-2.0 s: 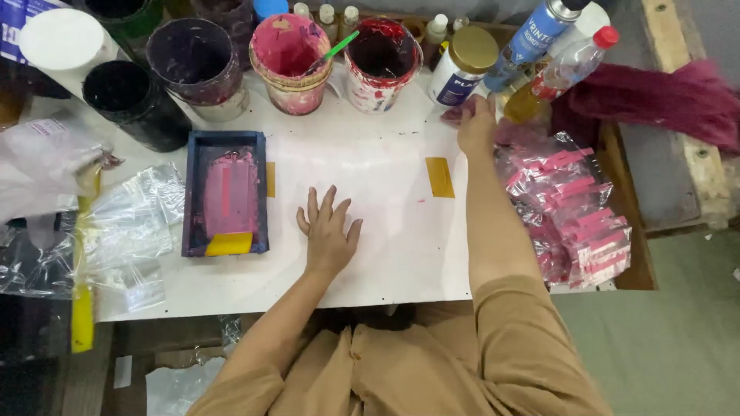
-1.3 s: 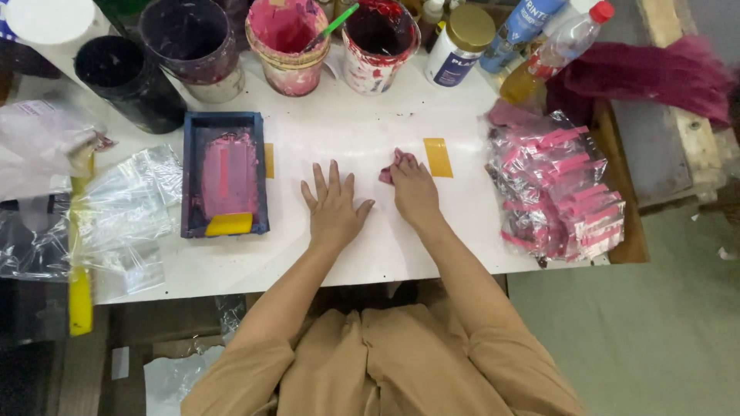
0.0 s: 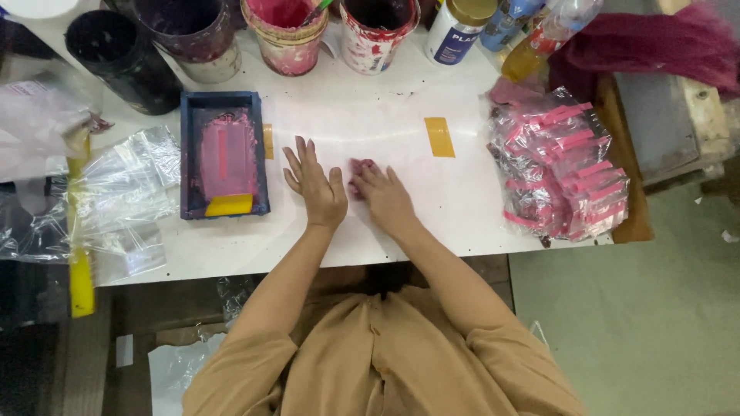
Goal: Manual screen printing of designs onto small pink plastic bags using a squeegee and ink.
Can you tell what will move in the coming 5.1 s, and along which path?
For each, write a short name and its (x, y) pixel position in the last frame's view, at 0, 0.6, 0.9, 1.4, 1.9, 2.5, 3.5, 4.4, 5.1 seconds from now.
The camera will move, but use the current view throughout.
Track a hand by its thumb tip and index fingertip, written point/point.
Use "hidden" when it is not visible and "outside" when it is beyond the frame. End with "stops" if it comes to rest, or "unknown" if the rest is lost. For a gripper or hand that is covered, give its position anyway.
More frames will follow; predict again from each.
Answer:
small pink ink-stained rag: (361, 178) (411, 138) (413, 138) (410, 146) (421, 87) (401, 88) (349, 102) (358, 119) (328, 117)
left hand: (336, 167)/(311, 141) (343, 167)/(326, 145) (345, 169)/(331, 148) (348, 169)/(336, 148) (343, 170)/(333, 149) (345, 169)/(334, 151) (340, 168)/(329, 149) stops
right hand: (363, 193)/(350, 176) (420, 158)/(404, 139) (420, 160)/(406, 141) (411, 160)/(404, 146) (428, 105)/(414, 84) (406, 103)/(394, 86) (350, 113)/(342, 100) (364, 135)/(357, 127) (331, 133)/(325, 126)

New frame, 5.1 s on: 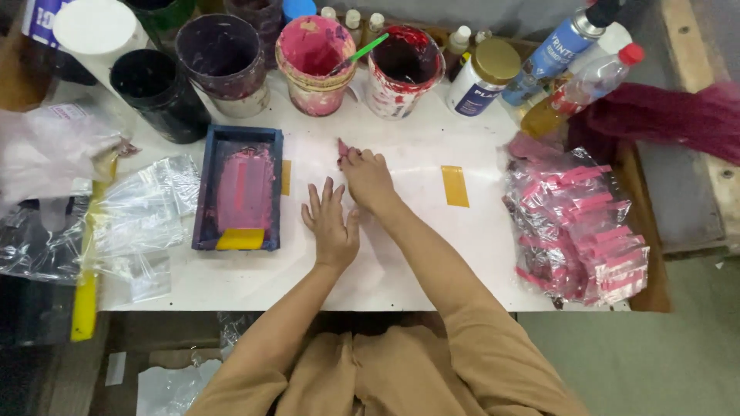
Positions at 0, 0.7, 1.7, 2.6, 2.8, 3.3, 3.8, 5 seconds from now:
small pink ink-stained rag: (347, 156) (504, 130) (416, 194) (424, 239) (428, 176) (349, 130) (355, 121) (319, 218)
left hand: (356, 209)/(344, 186) (363, 207)/(349, 186) (360, 207)/(348, 187) (360, 208)/(349, 188) (358, 208)/(348, 189) (354, 210)/(339, 184) (343, 210)/(322, 181) (295, 209)/(306, 181)
right hand: (349, 171)/(343, 164) (500, 142)/(497, 128) (431, 214)/(413, 200) (442, 261)/(420, 244) (444, 202)/(424, 179) (361, 146)/(343, 133) (357, 137)/(348, 123) (319, 246)/(309, 225)

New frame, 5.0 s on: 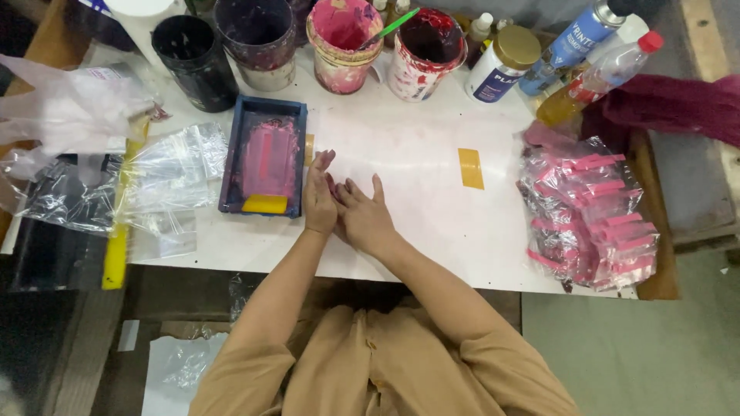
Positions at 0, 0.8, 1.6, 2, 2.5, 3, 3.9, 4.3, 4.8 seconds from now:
small pink ink-stained rag: (336, 192) (445, 127) (470, 177) (478, 138) (426, 213) (433, 127) (509, 112) (478, 114) (399, 171)
left hand: (316, 177)/(327, 153) (309, 180)/(315, 151) (332, 176)/(322, 152) (334, 174)/(322, 151) (334, 174)/(324, 151) (333, 175)/(324, 151) (333, 173)/(324, 147) (344, 176)/(330, 150) (349, 176)/(334, 153)
right hand: (336, 219)/(326, 198) (457, 149)/(440, 128) (483, 204)/(464, 180) (489, 157)/(471, 139) (446, 237)/(421, 219) (440, 145)/(424, 129) (512, 128)/(501, 111) (475, 123)/(468, 120) (401, 184)/(392, 174)

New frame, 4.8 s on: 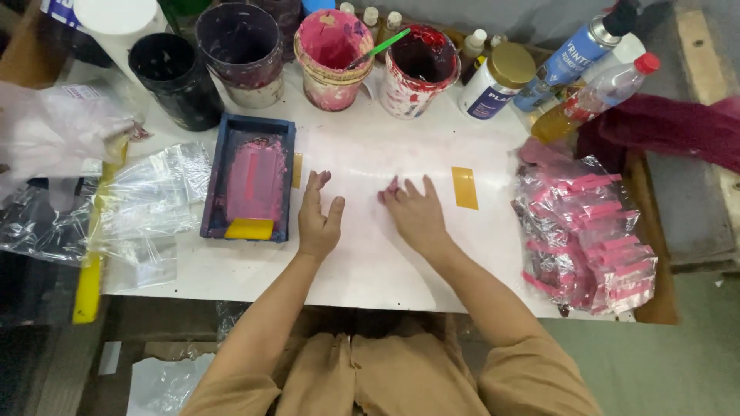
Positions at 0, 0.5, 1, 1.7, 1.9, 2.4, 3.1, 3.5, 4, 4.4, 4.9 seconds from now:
small pink ink-stained rag: (392, 191) (348, 137) (311, 124) (457, 140) (453, 172) (445, 211) (354, 159) (464, 132) (501, 146) (522, 124) (493, 127)
left hand: (339, 198)/(324, 174) (337, 198)/(324, 173) (322, 202)/(305, 172) (323, 196)/(309, 170) (323, 195)/(314, 170) (315, 199)/(310, 174) (324, 198)/(316, 170) (324, 195)/(318, 168) (339, 193)/(328, 168) (366, 169)/(345, 152) (361, 169)/(343, 154)
right hand: (394, 204)/(385, 194) (346, 149)/(337, 140) (306, 133)/(298, 126) (449, 152)/(448, 144) (445, 185)/(443, 176) (452, 238)/(439, 213) (363, 177)/(350, 158) (470, 147)/(459, 130) (496, 146)/(494, 153) (527, 148)/(537, 121) (547, 190)/(530, 168)

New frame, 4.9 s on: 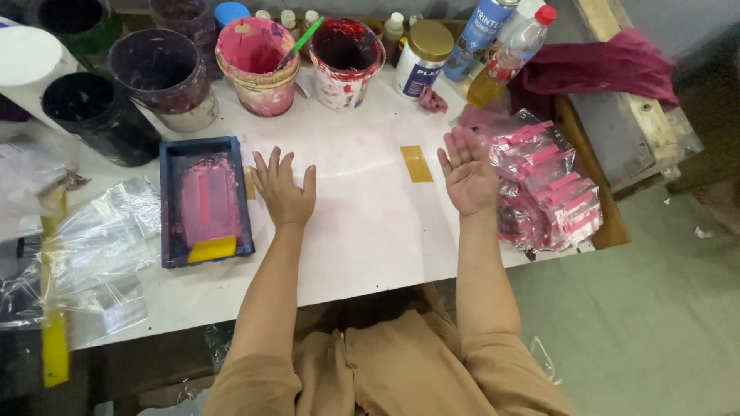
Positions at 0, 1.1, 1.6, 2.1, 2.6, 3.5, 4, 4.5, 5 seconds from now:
strip of clear plastic bags: (108, 231) (108, 231) (110, 228) (46, 234) (343, 174) (347, 168) (345, 177) stops
left hand: (313, 166)/(293, 156) (125, 232)/(108, 227) (127, 225)/(106, 221) outside (350, 187)/(353, 172) (293, 178)/(267, 157) (279, 188)/(271, 177) (328, 192)/(312, 171) (344, 200)/(309, 179)
right hand: (488, 147)/(469, 129) (295, 189)/(297, 185) (309, 190)/(308, 184) (309, 190)/(308, 187) (368, 157)/(368, 151) (413, 160)/(418, 150) (412, 165)/(419, 158) (412, 161)/(415, 151) (410, 158)/(414, 146)

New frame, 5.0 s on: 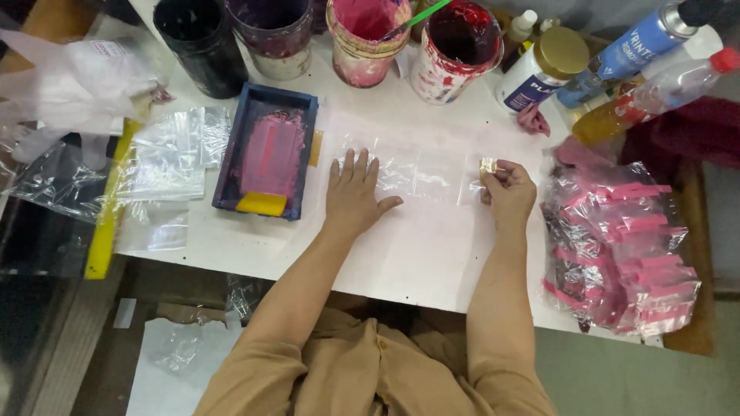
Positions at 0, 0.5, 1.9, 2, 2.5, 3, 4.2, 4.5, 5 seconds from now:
strip of clear plastic bags: (408, 172) (404, 175) (405, 170) (406, 168) (425, 141) (411, 169) (401, 174) stops
left hand: (403, 198)/(374, 163) (380, 185)/(361, 158) (356, 159)/(363, 136) (351, 149)/(360, 132) (367, 119)/(366, 122) (345, 159)/(350, 160) (404, 206)/(381, 172) stops
right hand: (485, 175)/(495, 164) (479, 180)/(491, 163) (470, 177)/(471, 175) (474, 176)/(479, 176) (501, 157)/(502, 169) (485, 193)/(481, 197) (458, 192)/(465, 173) (461, 193)/(464, 181) (504, 177)/(506, 170)

